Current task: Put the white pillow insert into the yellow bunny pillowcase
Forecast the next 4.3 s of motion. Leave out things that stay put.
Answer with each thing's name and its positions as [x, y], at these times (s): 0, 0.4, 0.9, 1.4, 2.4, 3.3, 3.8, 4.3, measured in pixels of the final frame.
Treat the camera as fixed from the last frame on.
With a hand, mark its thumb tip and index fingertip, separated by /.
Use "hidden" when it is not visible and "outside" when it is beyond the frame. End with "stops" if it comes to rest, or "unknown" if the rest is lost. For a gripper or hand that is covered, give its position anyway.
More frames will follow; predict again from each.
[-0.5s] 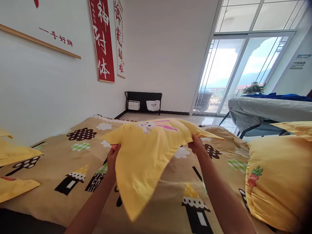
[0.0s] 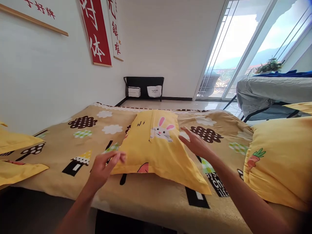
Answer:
yellow bunny pillow: [154, 144] [150, 149] [153, 149] [152, 147] [187, 148] [165, 145] stops
left hand: [124, 155]/[128, 157] [148, 153]/[147, 142] [120, 174]/[119, 162] [113, 162]/[114, 161] [132, 130]/[132, 129] [108, 153]/[107, 152] [136, 132]/[138, 123] [144, 146]/[144, 136]
right hand: [177, 138]/[178, 130] [155, 157]/[156, 145] [180, 189]/[185, 172] [200, 181]/[197, 179] [207, 170]/[210, 157] [214, 159]/[210, 153] [192, 139]/[192, 128] [173, 154]/[175, 143]

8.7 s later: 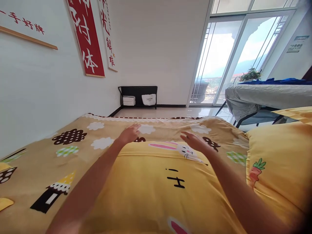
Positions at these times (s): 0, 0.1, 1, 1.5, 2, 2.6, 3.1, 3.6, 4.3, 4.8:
yellow bunny pillow: [158, 185] [157, 182] [158, 180] [165, 126] [159, 170] [158, 169] [159, 174] [157, 168] [156, 178] [156, 177]
left hand: [139, 134]/[142, 128] [150, 137]/[151, 134] [110, 134]/[110, 138] [85, 135]/[87, 130] [87, 176]/[88, 175] [88, 185]/[89, 181] [85, 193]/[80, 193] [107, 152]/[109, 146] [155, 149]/[152, 142] [156, 155]/[153, 146]
right hand: [182, 139]/[180, 137] [167, 141]/[164, 140] unknown

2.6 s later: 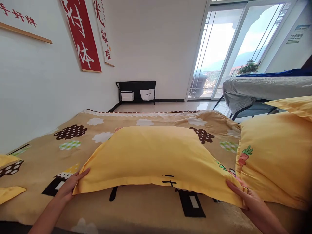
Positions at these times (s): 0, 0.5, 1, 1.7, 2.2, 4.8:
yellow bunny pillow: [156, 158] [157, 163] [155, 157] [154, 166] [155, 165] [158, 158]
left hand: [93, 173]/[93, 170] [90, 180]/[86, 180] [108, 143]/[110, 138] [153, 140]/[151, 134] [154, 146]/[152, 138] [95, 110]/[94, 111]
right hand: [224, 182]/[221, 177] [231, 192]/[230, 188] [200, 140]/[202, 131] [174, 146]/[176, 139] [152, 137]/[150, 131] unknown

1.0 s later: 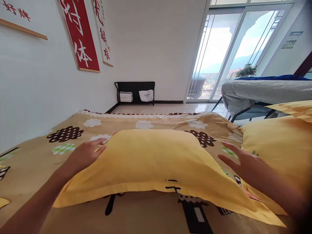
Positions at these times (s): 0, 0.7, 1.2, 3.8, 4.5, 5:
yellow bunny pillow: [156, 164] [154, 173] [155, 172] [159, 165] [154, 165] [154, 163]
left hand: [105, 148]/[107, 143] [154, 145]/[151, 138] [155, 151]/[152, 142] [91, 112]/[90, 113] [117, 143]/[115, 141] [107, 164]/[104, 153]
right hand: [205, 147]/[206, 137] [176, 151]/[177, 144] [152, 142]/[150, 135] unknown

